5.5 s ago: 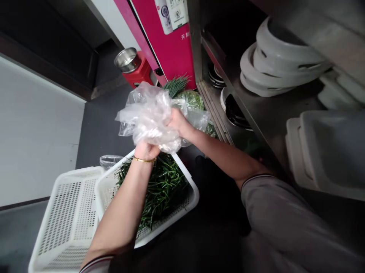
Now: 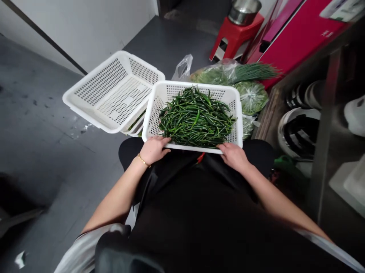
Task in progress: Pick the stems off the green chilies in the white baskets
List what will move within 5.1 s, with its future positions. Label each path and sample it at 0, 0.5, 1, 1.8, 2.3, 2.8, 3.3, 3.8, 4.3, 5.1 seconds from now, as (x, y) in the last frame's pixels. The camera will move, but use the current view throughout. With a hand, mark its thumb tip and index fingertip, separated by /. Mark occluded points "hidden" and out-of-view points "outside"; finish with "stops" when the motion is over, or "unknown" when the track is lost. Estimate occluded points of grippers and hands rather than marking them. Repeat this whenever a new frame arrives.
white basket full of green chilies: (194, 118) (192, 115) (192, 118) (187, 124) (190, 123) stops
handful of green chilies: hidden hidden hidden hidden (217, 137) (189, 139) (196, 142) (190, 119) (185, 121) (188, 126)
left hand: (170, 147)/(171, 139) (170, 148)/(169, 144) (168, 147)/(169, 143) (162, 157)/(167, 153) (214, 138)/(219, 137) (200, 140)/(195, 141) (204, 138)/(200, 138) (198, 121)/(198, 116) (202, 122)/(202, 123) (196, 129)/(189, 130)
right hand: (219, 152)/(216, 147) (215, 161)/(206, 157) (208, 157)/(206, 159) (216, 130)/(220, 133) (221, 139)/(221, 150) (209, 139)/(212, 141) (203, 143)/(205, 149) (209, 121)/(209, 122) (213, 121)/(208, 120) (210, 127)/(212, 123)

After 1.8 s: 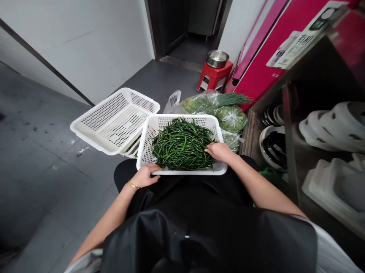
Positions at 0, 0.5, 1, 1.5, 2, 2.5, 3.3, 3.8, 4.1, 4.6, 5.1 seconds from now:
handful of green chilies: hidden (203, 155) (182, 158) (186, 160) (181, 141) (176, 143) (181, 147) (165, 150) (183, 144) (179, 147) (163, 153)
left hand: (159, 175)/(164, 171) (201, 156)/(206, 155) (190, 158)/(188, 159) (193, 156)/(190, 157) (188, 143)/(188, 139) (189, 144)/(190, 144) (187, 149)/(182, 150) (173, 147)/(172, 147) (187, 147)/(183, 147) (188, 154)/(182, 154) (172, 150)/(168, 151)
right hand: (205, 149)/(210, 151) (204, 156)/(207, 165) (201, 157)/(204, 158) (194, 160)/(197, 166) (198, 142)/(198, 143) (200, 141)/(198, 141) (199, 146)/(201, 143) (201, 145)/(198, 141) (187, 145)/(185, 142) (187, 148)/(189, 149) (197, 145)/(197, 147)

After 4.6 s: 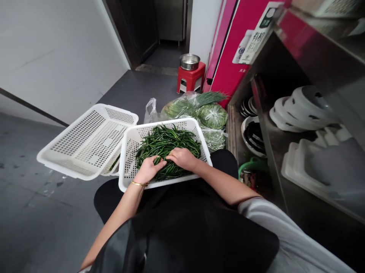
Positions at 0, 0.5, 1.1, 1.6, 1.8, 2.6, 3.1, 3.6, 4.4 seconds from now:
handful of green chilies: (158, 160) (140, 171) (162, 156) (158, 172) (156, 171) (162, 171) (156, 174) (163, 173) (154, 161)
left hand: (168, 165)/(162, 167) (150, 165)/(147, 166) (174, 155)/(171, 155) (165, 160)/(165, 164) (162, 162)/(161, 163) (172, 165)/(173, 166) (161, 165)/(162, 166) (170, 160)/(171, 164) (167, 161)/(163, 158)
right hand: (168, 158)/(171, 159) (179, 153)/(180, 154) (172, 149)/(170, 146) (173, 180)/(178, 180) (187, 166)/(192, 163) (181, 170)/(186, 170) (176, 157)/(179, 155) (177, 174)/(179, 177) (165, 154)/(167, 156)

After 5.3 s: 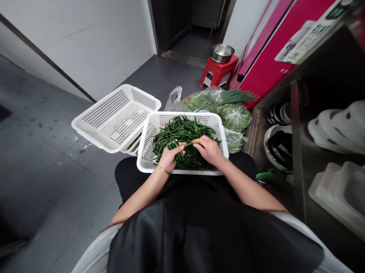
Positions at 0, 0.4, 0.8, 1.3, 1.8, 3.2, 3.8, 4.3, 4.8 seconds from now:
handful of green chilies: (173, 148) (171, 147) (134, 127) (126, 126) stops
handful of green chilies: hidden hidden hidden hidden (187, 144) (181, 157) (186, 147) (176, 150) (179, 150)
left hand: (185, 146)/(182, 145) (184, 145)/(179, 143) (146, 127)/(138, 125) (181, 149)/(183, 145) (189, 145)/(186, 147) (185, 159)/(183, 164) (189, 145)/(187, 150) (184, 148)/(185, 148) (189, 147)/(190, 148)
right hand: (195, 143)/(192, 143) (189, 150)/(191, 151) (200, 147)/(198, 144) (186, 148)/(188, 149) (191, 141)/(194, 144) (194, 146)/(191, 146) (196, 144)/(199, 143) (196, 149)/(198, 146) (194, 157)/(195, 158)

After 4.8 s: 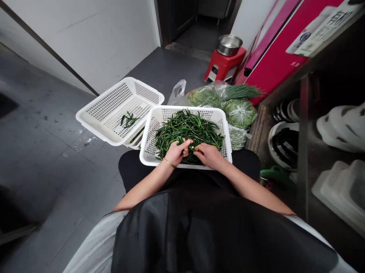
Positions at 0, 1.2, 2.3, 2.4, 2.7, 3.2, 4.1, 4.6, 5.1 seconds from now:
handful of green chilies: (181, 144) (181, 134) (176, 140) (174, 139) (176, 139) (173, 145) (159, 148) (167, 143) (159, 154)
left hand: (192, 141)/(193, 143) (191, 130)/(189, 132) (180, 133)/(181, 134) (183, 133)/(182, 133) (186, 134)/(183, 136) (178, 138)/(176, 140) (166, 142)/(165, 141) (177, 144)/(172, 146) (169, 154)/(166, 154)
right hand: (196, 152)/(197, 153) (192, 140)/(194, 146) (196, 127)/(198, 129) (193, 128)/(195, 129) (187, 144)/(189, 149) (187, 127)/(189, 128) (180, 140)/(184, 137) (175, 137)/(178, 141) (163, 146)/(168, 151)

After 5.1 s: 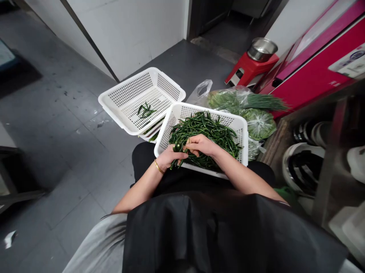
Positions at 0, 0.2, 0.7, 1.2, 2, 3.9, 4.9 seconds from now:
handful of green chilies: (177, 152) (181, 159) (176, 143) (167, 143) (174, 140) hidden (150, 115)
left hand: (187, 155)/(184, 154) (190, 151)/(185, 152) (187, 144)/(182, 141) (178, 142)/(174, 139) (184, 141)/(180, 138) unknown
right hand: (182, 145)/(186, 151) (188, 137)/(190, 139) (188, 132)/(189, 134) (189, 147)/(193, 145) (194, 138)/(194, 140) (217, 141)/(217, 138) (200, 152)/(202, 158)

